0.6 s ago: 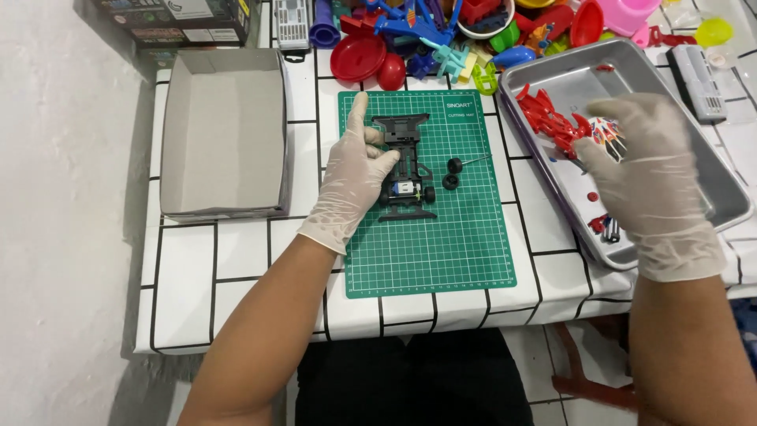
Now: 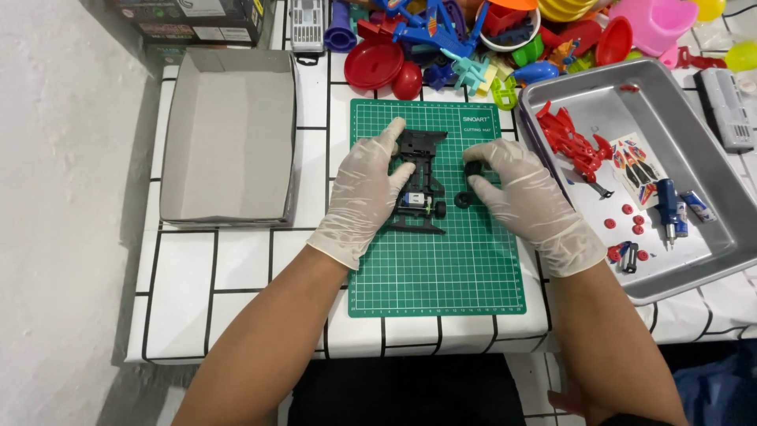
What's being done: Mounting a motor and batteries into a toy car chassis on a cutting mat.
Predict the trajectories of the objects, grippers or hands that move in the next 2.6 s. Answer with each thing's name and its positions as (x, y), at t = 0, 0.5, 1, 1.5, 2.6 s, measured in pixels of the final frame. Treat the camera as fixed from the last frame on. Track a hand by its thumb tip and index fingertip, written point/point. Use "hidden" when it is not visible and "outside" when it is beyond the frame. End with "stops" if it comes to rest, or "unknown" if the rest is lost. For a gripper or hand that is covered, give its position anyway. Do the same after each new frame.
black toy car chassis with motor: (415, 181) (417, 183) (419, 179) (415, 171) (423, 168)
black wheel with metal axle: (474, 169) (499, 138) (486, 148) (485, 146) (470, 148)
left hand: (410, 167)/(399, 118) (413, 167)/(397, 153) (407, 168)/(401, 168) (401, 155)/(397, 156) (419, 153)/(414, 135)
right hand: (472, 183)/(463, 159) (493, 143)/(504, 117) (496, 144)/(495, 130) (496, 144)/(492, 133) (472, 150)/(474, 132)

